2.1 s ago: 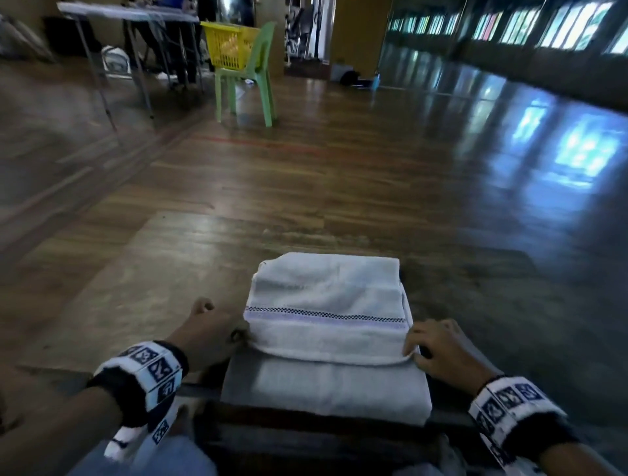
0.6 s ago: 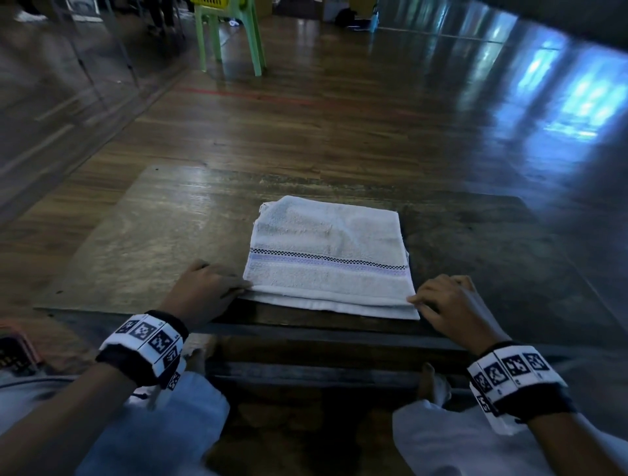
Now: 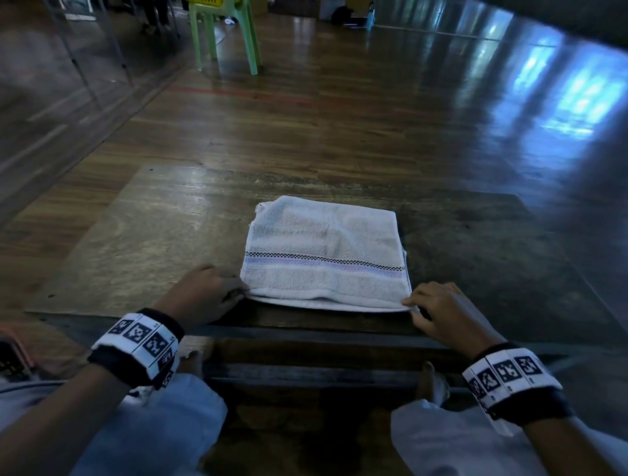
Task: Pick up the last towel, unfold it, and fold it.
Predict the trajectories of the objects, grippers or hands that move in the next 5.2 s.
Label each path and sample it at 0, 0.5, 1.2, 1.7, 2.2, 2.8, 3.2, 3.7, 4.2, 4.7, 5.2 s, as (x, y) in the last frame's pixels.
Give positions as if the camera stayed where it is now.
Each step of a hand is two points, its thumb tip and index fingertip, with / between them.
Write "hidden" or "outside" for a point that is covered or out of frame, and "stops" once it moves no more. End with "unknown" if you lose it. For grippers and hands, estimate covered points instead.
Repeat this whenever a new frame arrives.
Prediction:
white towel with checkered stripe: (325, 255) (326, 254) (328, 240) (338, 259) (326, 276) (325, 268) (321, 273) (321, 273) (322, 269) (326, 298) (326, 279)
left hand: (242, 297)/(244, 295) (235, 292)/(243, 287) (231, 246)/(229, 245) (196, 122)/(188, 122) (236, 225)/(235, 229) (240, 275)/(239, 275) (229, 303)/(234, 302) (224, 314)/(238, 299) (236, 284)/(239, 275) (237, 264)/(239, 262) (256, 241)/(263, 237)
right hand: (412, 315)/(403, 302) (414, 315)/(408, 305) (439, 275)/(436, 264) (519, 160)/(518, 150) (431, 243)/(421, 235) (408, 283)/(401, 278) (414, 316)/(405, 306) (416, 322)/(403, 301) (416, 297)/(407, 285) (414, 264)/(405, 266) (393, 249)/(388, 243)

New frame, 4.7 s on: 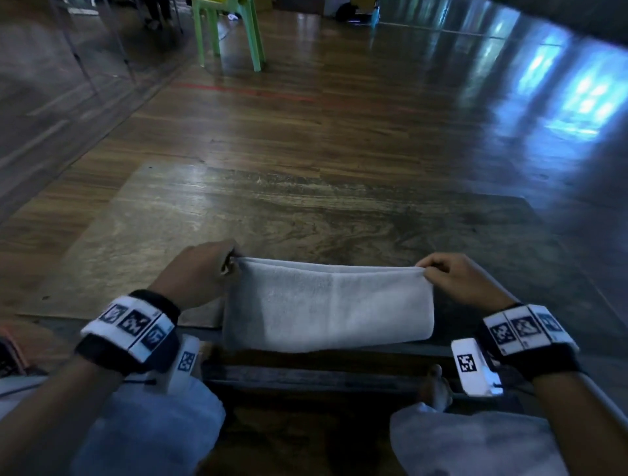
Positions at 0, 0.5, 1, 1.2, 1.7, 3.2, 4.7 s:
white towel with checkered stripe: (330, 304) (330, 284) (328, 287) (325, 306) (323, 302) (303, 262) (340, 281)
left hand: (238, 268)/(240, 266) (258, 244)/(265, 239) (258, 249)/(259, 247) (254, 266)/(253, 263) (248, 253)/(252, 251) (334, 317)/(349, 300) (303, 270)/(291, 281)
right hand: (421, 271)/(412, 272) (398, 254)/(393, 247) (389, 261)/(389, 259) (393, 273)/(390, 272) (398, 265)/(396, 264) (391, 267)/(387, 261) (353, 230)/(350, 227)

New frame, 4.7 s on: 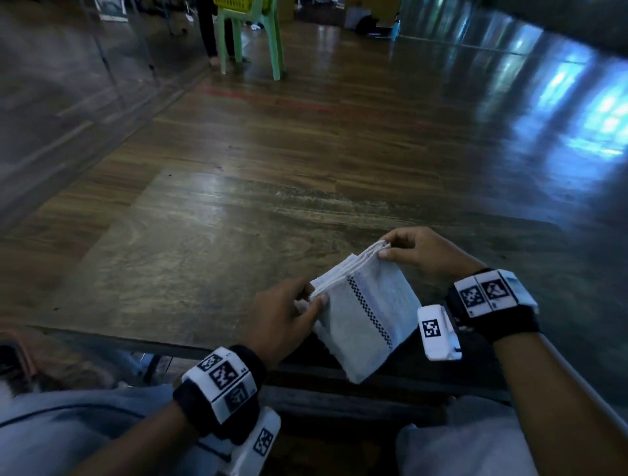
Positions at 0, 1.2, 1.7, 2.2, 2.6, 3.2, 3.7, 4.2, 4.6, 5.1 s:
white towel with checkered stripe: (363, 309) (338, 336) (340, 333) (340, 333) (338, 331) (338, 331) (339, 331) (343, 329) (373, 351) (247, 367)
left hand: (325, 297)/(311, 307) (302, 288)/(309, 277) (298, 286)/(297, 289) (299, 293)/(310, 279) (335, 335)/(323, 300) (305, 313)/(297, 284) (297, 310)/(282, 295) (305, 306)/(298, 285) (318, 310)/(313, 270) (82, 339)/(86, 233)
right hand: (379, 253)/(375, 250) (373, 298)/(371, 290) (372, 291)/(370, 289) (366, 288)/(364, 286) (347, 322)/(355, 290) (380, 309)/(384, 286) (363, 317)/(379, 336) (381, 311)/(379, 314) (449, 332)/(442, 299) (372, 297)/(350, 246)

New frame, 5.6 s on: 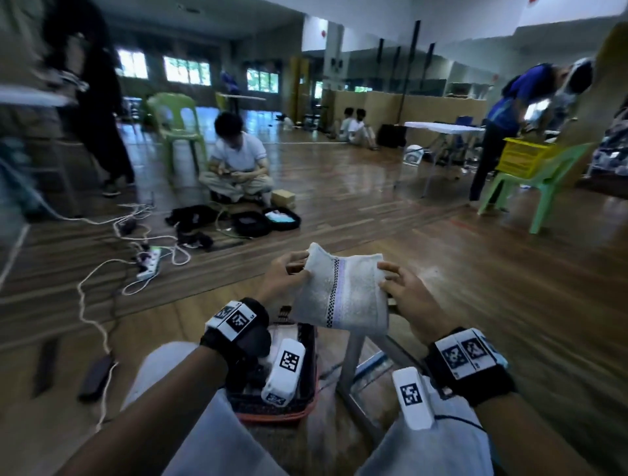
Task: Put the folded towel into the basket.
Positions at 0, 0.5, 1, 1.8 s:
white towel with checkered stripe: (342, 291) (274, 329) (274, 342) (275, 339)
left hand: (315, 274)/(313, 257) (247, 319)/(249, 309) (255, 340)/(255, 331) (255, 336)/(255, 327)
right hand: (381, 280)/(376, 267) (304, 316)/(297, 307) (293, 339)/(290, 331) (290, 334)/(291, 328)

